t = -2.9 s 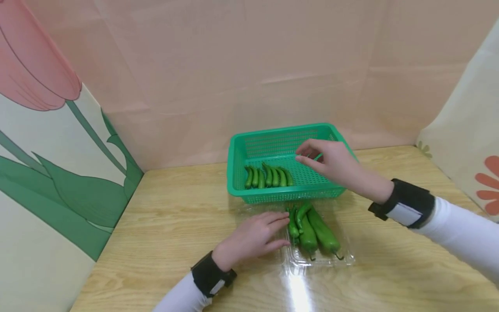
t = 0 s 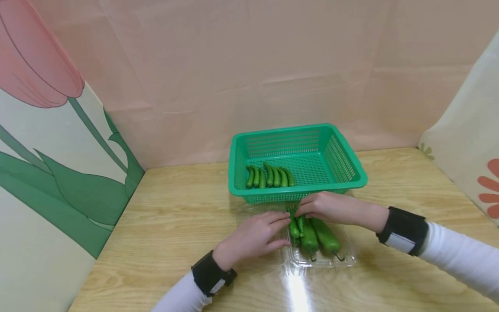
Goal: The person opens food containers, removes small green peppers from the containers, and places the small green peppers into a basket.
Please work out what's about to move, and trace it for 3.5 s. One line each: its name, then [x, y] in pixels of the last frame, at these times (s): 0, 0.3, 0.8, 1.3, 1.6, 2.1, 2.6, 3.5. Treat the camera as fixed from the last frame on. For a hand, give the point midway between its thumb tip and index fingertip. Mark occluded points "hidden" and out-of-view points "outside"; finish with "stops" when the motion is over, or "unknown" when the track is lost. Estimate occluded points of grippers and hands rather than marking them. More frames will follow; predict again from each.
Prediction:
small curved green pepper: [301, 220] [301, 220] [301, 217] [300, 216] [300, 213] [300, 205] [298, 190] [288, 165]
right hand: [314, 219] [315, 219] [315, 217] [316, 215] [315, 212] [315, 204] [314, 193] [302, 165]

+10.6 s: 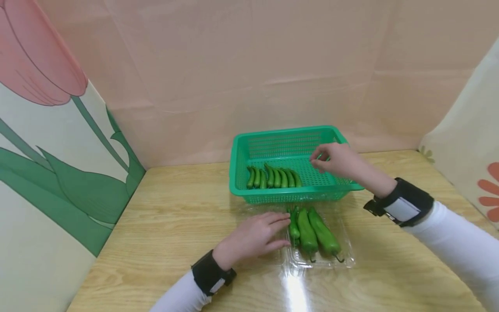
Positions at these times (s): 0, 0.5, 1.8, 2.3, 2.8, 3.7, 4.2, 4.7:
large green pepper with a long stem: [324, 233] [324, 233] [324, 233] [318, 229] [316, 229] [317, 226] [318, 224] [319, 222]
right hand: [324, 163] [328, 185] [332, 228] [334, 235] [335, 239] [329, 232] [327, 222] [330, 218]

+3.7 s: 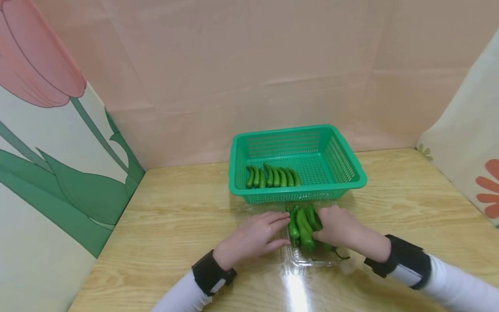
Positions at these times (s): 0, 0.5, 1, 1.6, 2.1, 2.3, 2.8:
large green pepper with a long stem: [317, 224] [318, 222] [318, 220] [319, 216] [318, 187] [314, 177] [306, 157]
right hand: [329, 231] [327, 221] [329, 217] [328, 210] [328, 181] [325, 172] [318, 152]

